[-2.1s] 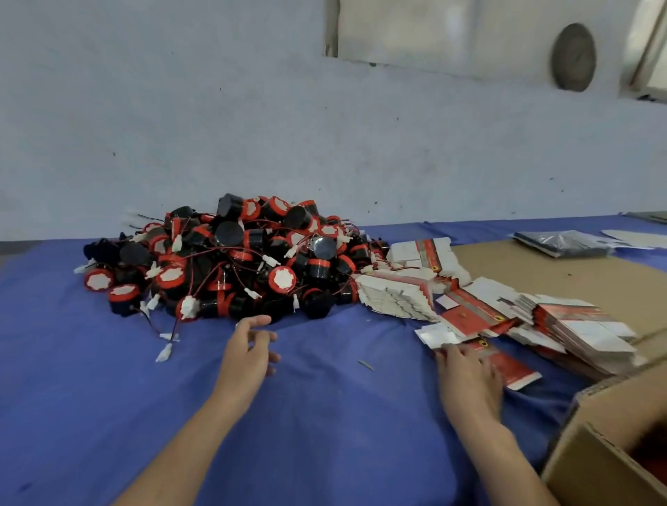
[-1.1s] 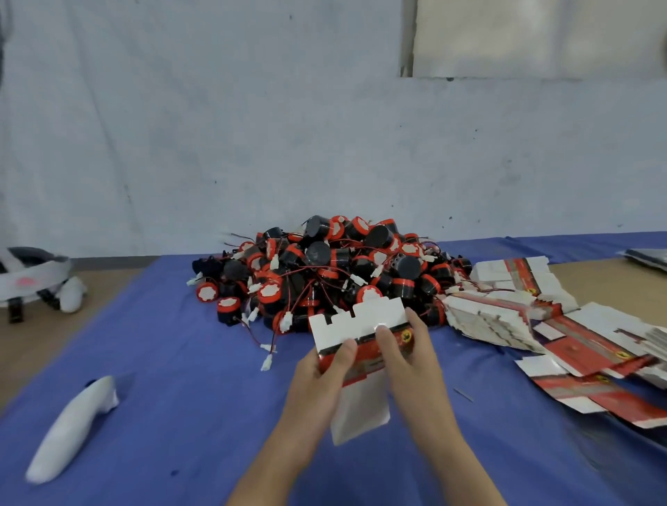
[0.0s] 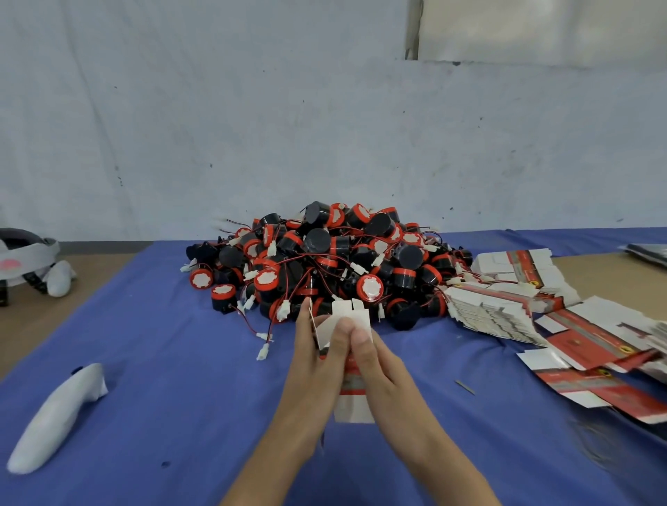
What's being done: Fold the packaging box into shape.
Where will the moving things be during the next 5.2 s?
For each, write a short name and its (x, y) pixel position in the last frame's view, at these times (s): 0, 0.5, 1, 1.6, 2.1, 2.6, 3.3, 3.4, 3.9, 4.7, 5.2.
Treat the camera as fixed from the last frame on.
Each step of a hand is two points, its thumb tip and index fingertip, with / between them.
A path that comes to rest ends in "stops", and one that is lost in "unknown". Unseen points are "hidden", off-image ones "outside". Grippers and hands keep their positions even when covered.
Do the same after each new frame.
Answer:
red and white packaging box: (347, 360) (357, 361) (366, 362) (351, 367) (346, 354) (343, 365) (353, 368) (353, 375) (348, 378) (349, 381) (354, 381)

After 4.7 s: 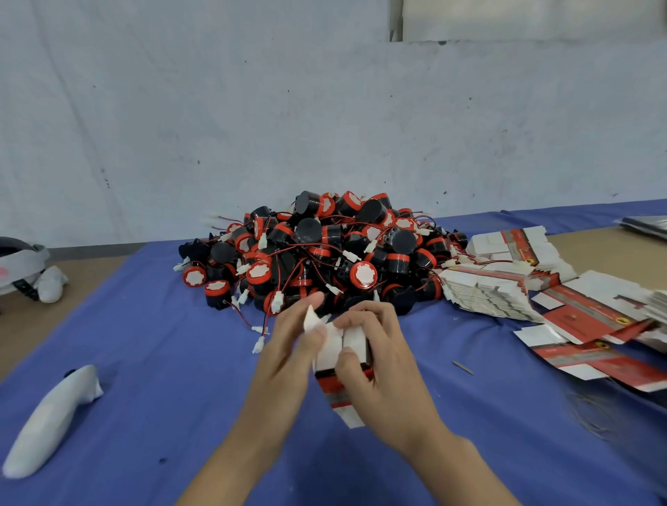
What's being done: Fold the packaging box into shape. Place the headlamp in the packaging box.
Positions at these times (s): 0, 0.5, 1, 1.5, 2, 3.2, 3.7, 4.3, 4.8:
red and white packaging box: (340, 365) (345, 365) (350, 358) (335, 313) (381, 359) (370, 373) stops
black and red wired headlamp: hidden hidden hidden hidden hidden hidden (202, 409) (271, 374) (328, 309)
left hand: (323, 328)/(329, 296) (344, 344)/(352, 332) (338, 336)/(357, 319) (364, 372)/(371, 308) (378, 375)/(398, 365) (265, 351)/(265, 346) (155, 287)/(181, 278) (236, 244)/(253, 243) (282, 311)/(287, 312)
right hand: (344, 349)/(333, 329) (329, 362)/(337, 300) (335, 357)/(345, 292) (342, 353)/(350, 302) (382, 398)/(387, 353) (426, 330)/(428, 306) (390, 301)/(379, 272) (253, 396)/(260, 342) (321, 326)/(325, 290)

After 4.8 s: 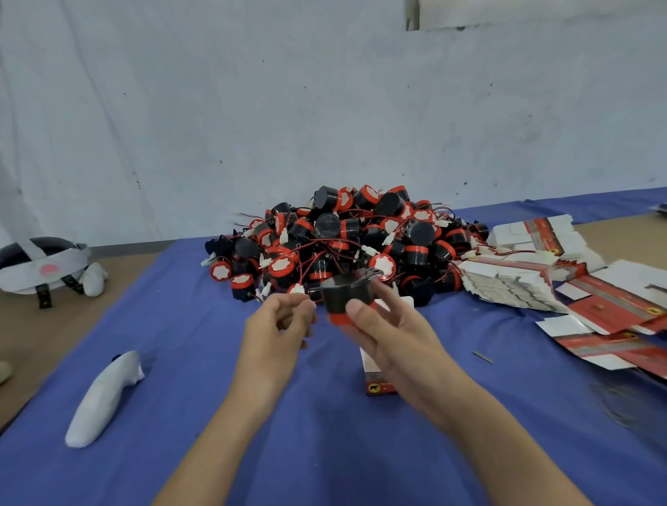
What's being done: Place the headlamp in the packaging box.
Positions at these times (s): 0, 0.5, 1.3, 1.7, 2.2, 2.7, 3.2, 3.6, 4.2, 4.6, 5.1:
red and white packaging box: (380, 365) (380, 365) (380, 365) (384, 352) (369, 357) (369, 359) (364, 360) stops
black and red wired headlamp: (347, 298) (374, 298) (365, 316) (375, 329) (365, 348) (369, 354) (359, 359) (358, 361) (359, 363) stops
left hand: (304, 301)/(309, 302) (354, 305)/(357, 275) (344, 301)/(341, 286) (365, 308)/(358, 288) (354, 324)/(349, 314) (348, 340)/(351, 333) (332, 355)/(342, 328) (338, 349)/(343, 332) (342, 334)/(341, 331) (334, 341)/(338, 336) (342, 336)/(360, 333)
right hand: (341, 313)/(344, 281) (362, 296)/(380, 295) (406, 323)/(419, 292) (369, 369)/(385, 312) (350, 381)/(364, 324) (368, 351)/(369, 327) (370, 359)/(370, 332) (363, 352)/(366, 334) (369, 353)/(365, 332) stops

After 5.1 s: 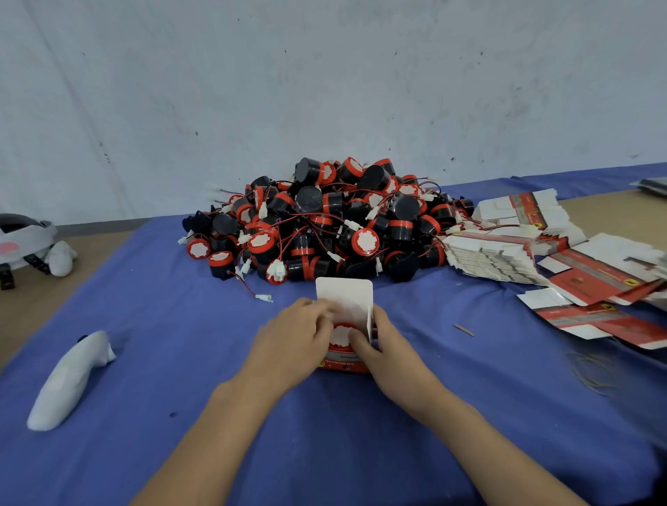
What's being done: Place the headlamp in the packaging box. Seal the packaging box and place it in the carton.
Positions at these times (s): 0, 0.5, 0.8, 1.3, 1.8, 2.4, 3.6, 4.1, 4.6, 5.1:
red and white packaging box: (344, 336) (342, 337) (342, 341) (341, 345) (340, 352) (338, 355) (340, 355) (344, 355) (341, 355) (338, 352)
left hand: (321, 311)/(340, 308) (317, 308)/(331, 301) (329, 330)/(334, 310) (317, 341)/(330, 324) (322, 342)/(330, 340) (329, 366)/(330, 341) (325, 357)/(327, 350) (332, 368)/(343, 348) (331, 367)/(342, 355) (329, 358)/(332, 345)
right hand: (352, 330)/(345, 305) (373, 302)/(341, 305) (362, 319)/(347, 314) (357, 329)/(351, 319) (354, 349)/(346, 325) (355, 356)/(336, 338) (363, 350)/(348, 345) (364, 355)/(345, 342) (363, 363)/(342, 345) (357, 352)/(346, 349)

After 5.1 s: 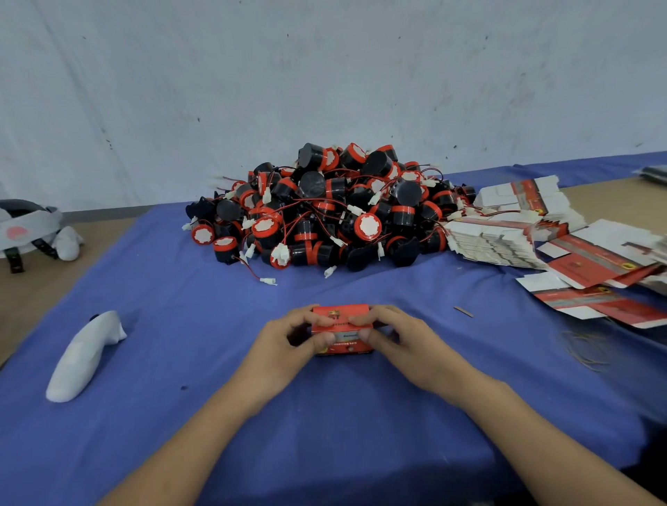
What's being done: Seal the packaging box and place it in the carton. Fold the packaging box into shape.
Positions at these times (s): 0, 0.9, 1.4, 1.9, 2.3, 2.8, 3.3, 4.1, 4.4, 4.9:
red and white packaging box: (342, 330) outside hidden hidden hidden hidden hidden hidden hidden hidden
red and white packaging box: (592, 302) (592, 302) (592, 302) (592, 302) (592, 302) (611, 310) (482, 246) (371, 277) (366, 281) (359, 284)
left hand: (333, 336)/(336, 323) (612, 192)/(622, 201) unknown
right hand: (360, 330)/(349, 327) outside unknown

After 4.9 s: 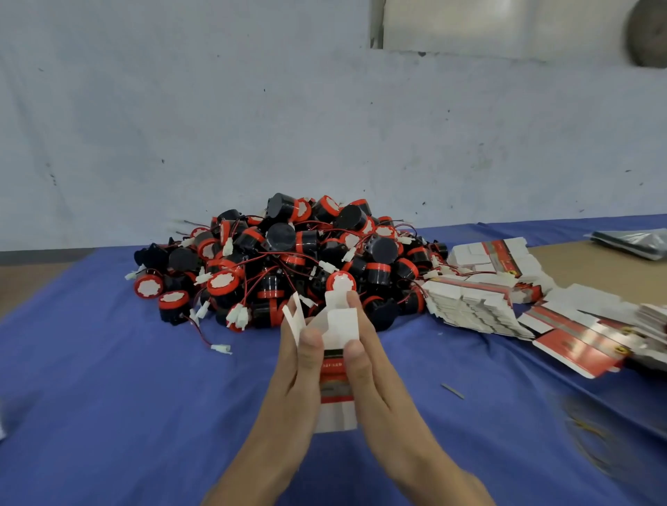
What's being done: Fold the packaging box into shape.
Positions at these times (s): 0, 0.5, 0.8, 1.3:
red and white packaging box: (331, 365) (334, 371) (346, 369) (319, 345)
left hand: (314, 336)/(320, 296) (323, 353)/(318, 301) (335, 340)/(316, 287) (263, 312)/(280, 311)
right hand: (344, 343)/(344, 292) (346, 344)/(324, 318) (360, 342)/(344, 312) (351, 335)/(356, 285)

